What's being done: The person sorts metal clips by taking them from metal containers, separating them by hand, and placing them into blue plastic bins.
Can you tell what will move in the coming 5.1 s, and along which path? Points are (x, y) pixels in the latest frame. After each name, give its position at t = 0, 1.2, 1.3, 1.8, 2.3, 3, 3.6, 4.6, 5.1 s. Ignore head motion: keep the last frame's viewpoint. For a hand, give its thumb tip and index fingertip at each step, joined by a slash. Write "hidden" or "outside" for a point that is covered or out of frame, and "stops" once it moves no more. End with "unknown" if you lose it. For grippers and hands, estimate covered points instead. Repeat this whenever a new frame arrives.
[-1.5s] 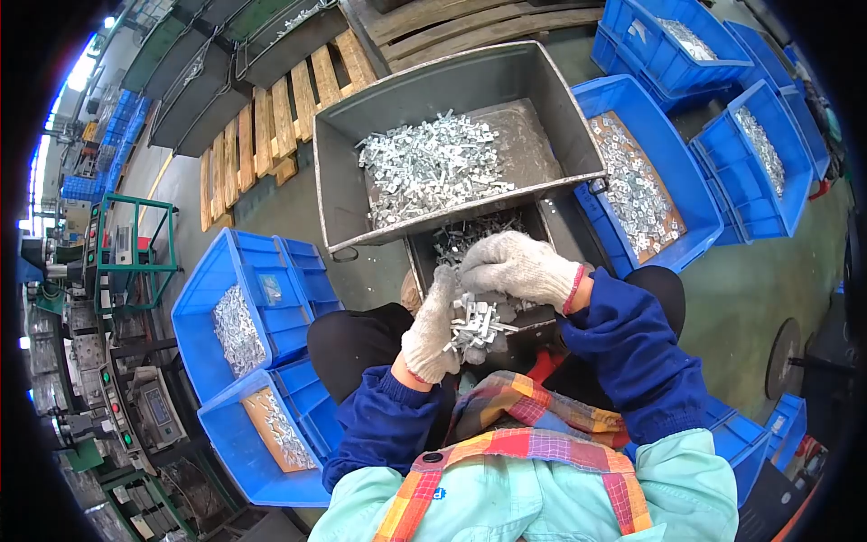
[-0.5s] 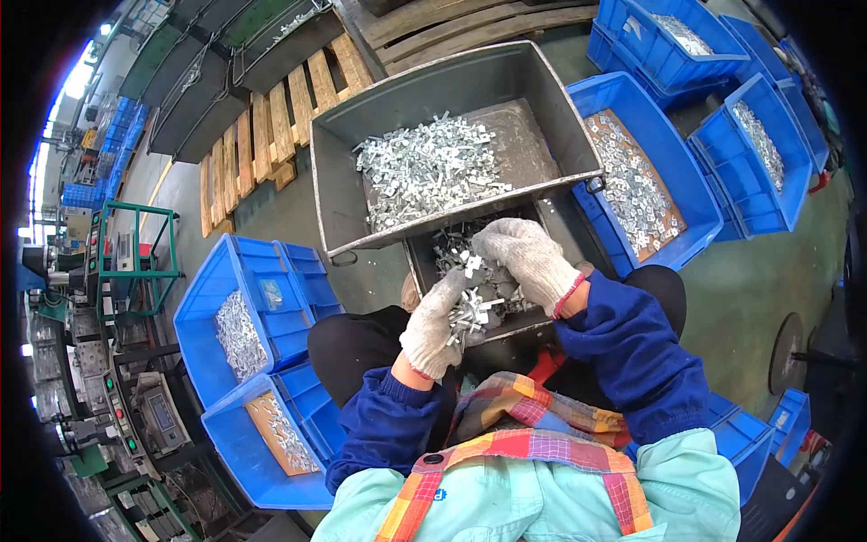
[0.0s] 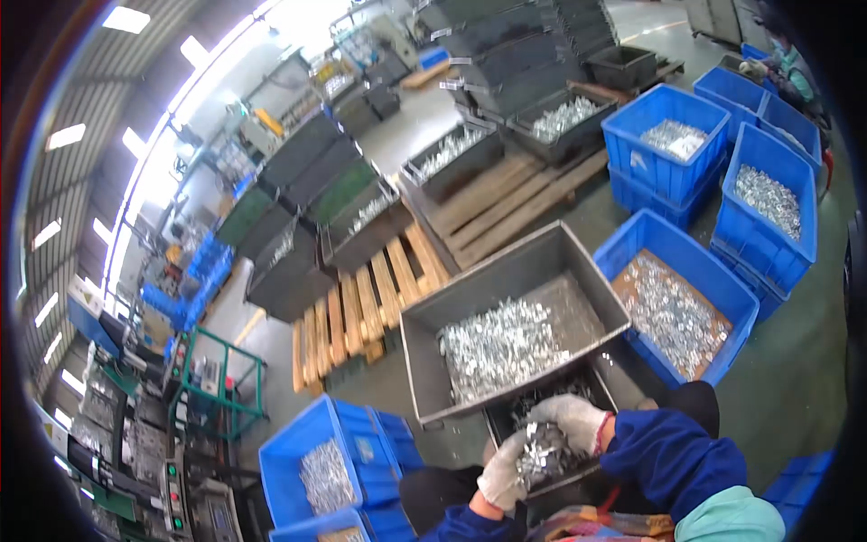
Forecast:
handful of silver metal clips: (540, 454) (515, 441) (511, 442) (527, 456) (530, 453) (525, 448) (532, 454) (426, 452) (518, 451)
left hand: (521, 433)/(544, 429) (491, 422)/(512, 410) (489, 422)/(509, 411) (505, 422)/(538, 428) (516, 425)/(539, 424) (511, 425)/(528, 422) (525, 430)/(538, 426) (402, 439)/(412, 435) (494, 426)/(511, 423)
right hand: (533, 416)/(529, 420) (528, 415)/(523, 413) (526, 421)/(518, 417) (537, 441)/(526, 432) (543, 415)/(540, 427) (550, 395)/(543, 392) (530, 420)/(531, 424) (511, 406)/(505, 406) (527, 430)/(530, 426)

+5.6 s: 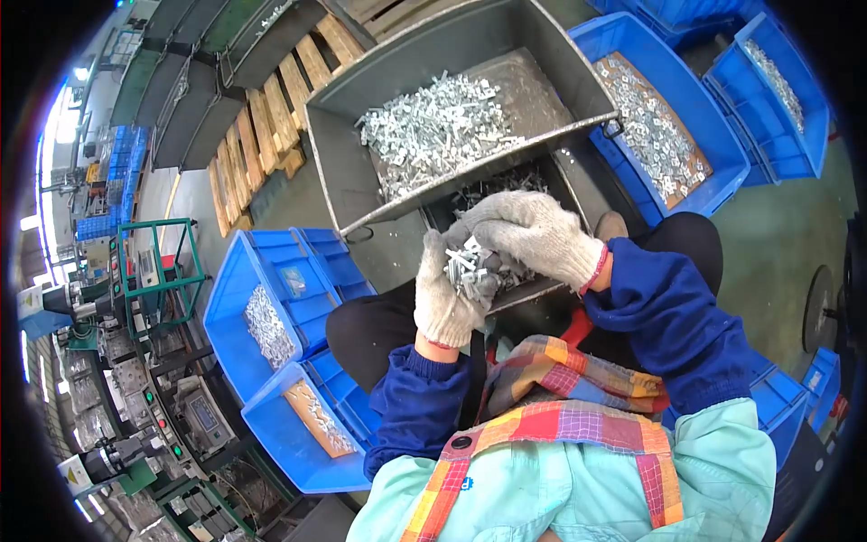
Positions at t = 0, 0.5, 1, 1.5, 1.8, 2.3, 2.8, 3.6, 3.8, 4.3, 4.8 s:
handful of silver metal clips: (467, 266) (482, 269) (486, 272) (493, 282) (491, 280) (487, 278) (476, 273) (487, 285) stops
silver metal clip: hidden hidden hidden hidden hidden hidden hidden (483, 238) (482, 234) (481, 230) (480, 207)
left hand: (430, 229)/(469, 226) (450, 236)/(483, 232) (460, 235)/(493, 235) (483, 251)/(495, 241) (476, 245)/(490, 240) (466, 230)/(492, 226) (444, 231)/(478, 217) (456, 231)/(495, 244) (465, 236)/(495, 244) (485, 246)/(499, 238) (474, 243)/(494, 239)
right hand: (479, 232)/(464, 227) (484, 218)/(474, 215) (485, 214)/(487, 224) (487, 209)/(490, 235) (488, 209)/(496, 211) (483, 220)/(481, 231) (488, 206)/(477, 218) (490, 214)/(486, 222) (492, 224)/(484, 225) (495, 223)/(490, 226) (499, 203)/(495, 215)

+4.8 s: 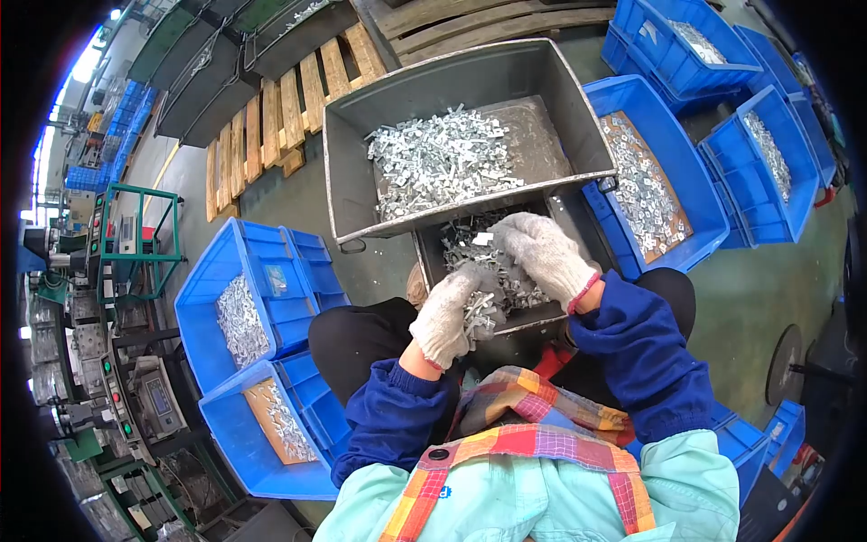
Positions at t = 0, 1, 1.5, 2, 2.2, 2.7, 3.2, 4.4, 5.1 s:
handful of silver metal clips: (478, 312) (257, 307) (465, 298) (466, 293) (465, 304) (475, 301) (481, 302) (478, 309) (480, 309)
left hand: (471, 270)/(489, 269) (225, 290)/(235, 279) (443, 253)/(473, 248) (442, 251)/(477, 248) (441, 251)/(480, 252) (465, 258)/(490, 252) (466, 261)/(492, 263) (466, 268)/(491, 265) (482, 266)/(498, 261)
right hand: (501, 237)/(494, 248) (480, 242)/(477, 247) (483, 277)/(469, 268) (483, 273)/(473, 269) (481, 295)/(467, 285) (501, 242)/(490, 252) (498, 263)/(494, 264) (491, 259)/(483, 262) (495, 247)/(494, 258)

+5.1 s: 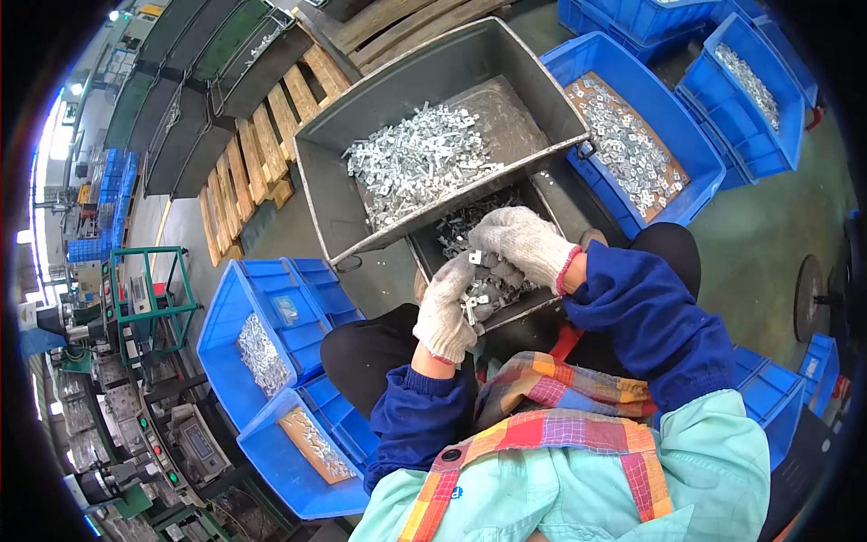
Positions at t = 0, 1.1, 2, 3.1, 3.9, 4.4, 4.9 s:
handful of silver metal clips: (473, 304) (464, 286) (474, 303) (456, 313) (415, 299) (445, 298) (457, 298)
silver metal clip: hidden (456, 256) (463, 255) (440, 267) hidden hidden hidden
left hand: (465, 260)/(482, 252) (431, 253)/(469, 253) (473, 265)/(480, 253) (441, 272)/(452, 263) (370, 274)/(406, 258) (414, 259)/(454, 256) (436, 260)/(464, 259)
right hand: (474, 239)/(477, 250) (469, 247)/(466, 256) (473, 238)/(473, 253) (449, 261)/(445, 261) (439, 265)/(435, 256) (454, 273)/(439, 273) (464, 244)/(453, 247)

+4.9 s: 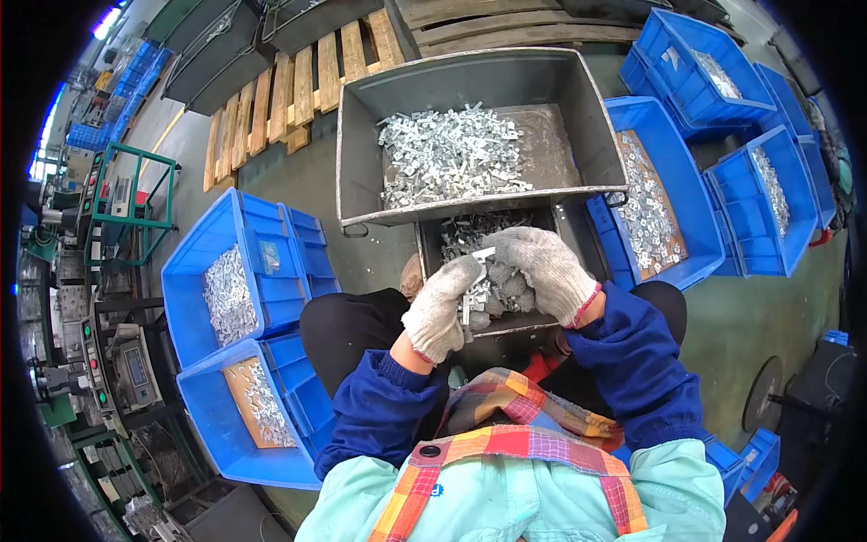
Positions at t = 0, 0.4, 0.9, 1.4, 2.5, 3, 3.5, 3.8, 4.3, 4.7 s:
handful of silver metal clips: (473, 297) (471, 299) (465, 289) (467, 287) (478, 301) (473, 294) (473, 292) (471, 292) (468, 303) (256, 293)
silver metal clip: (484, 253) (486, 270) (490, 262) (535, 221) hidden hidden hidden hidden hidden hidden
left hand: (466, 253)/(490, 261) (472, 261)/(492, 257) (457, 253)/(475, 244) (434, 239)/(474, 240) (477, 261)/(495, 265) (469, 255)/(480, 256) (458, 251)/(482, 259) (455, 249)/(479, 260) (466, 257)/(477, 256) (225, 278)/(232, 281)
right hand: (500, 248)/(485, 246) (498, 256)/(482, 252) (504, 251)/(490, 240) (551, 205)/(522, 204) (499, 258)/(489, 253) (492, 262)/(483, 252) (496, 260)/(486, 255) (496, 262)/(487, 253) (492, 261)/(485, 249) (490, 253)/(482, 245)

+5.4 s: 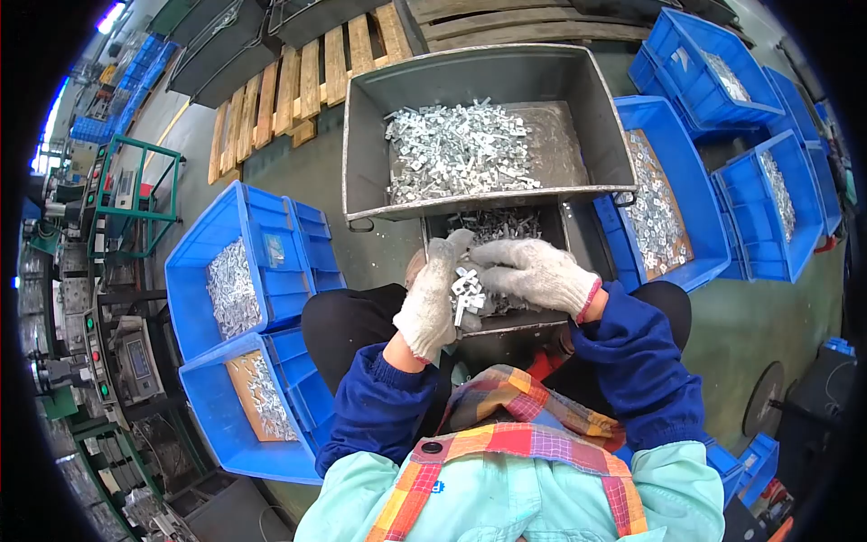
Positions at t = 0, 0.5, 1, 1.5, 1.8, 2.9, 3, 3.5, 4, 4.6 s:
handful of silver metal clips: (467, 291) (482, 302) (480, 291) (484, 297) (475, 295) (481, 302) stops
left hand: (441, 239)/(473, 242) (463, 243)/(495, 253) (466, 239)/(499, 250) (472, 240)/(500, 251) (477, 251)/(495, 253) (486, 259)/(503, 262) (487, 258)/(505, 266) (490, 258)/(504, 268) stops
right hand: (486, 278)/(478, 264) (501, 292)/(489, 280) (506, 275)/(494, 256) (506, 280)/(501, 268) (517, 283)/(505, 281) (515, 254)/(508, 258) (514, 253)/(508, 259) (508, 250)/(501, 258) (514, 237)/(507, 243) (514, 240)/(510, 253)

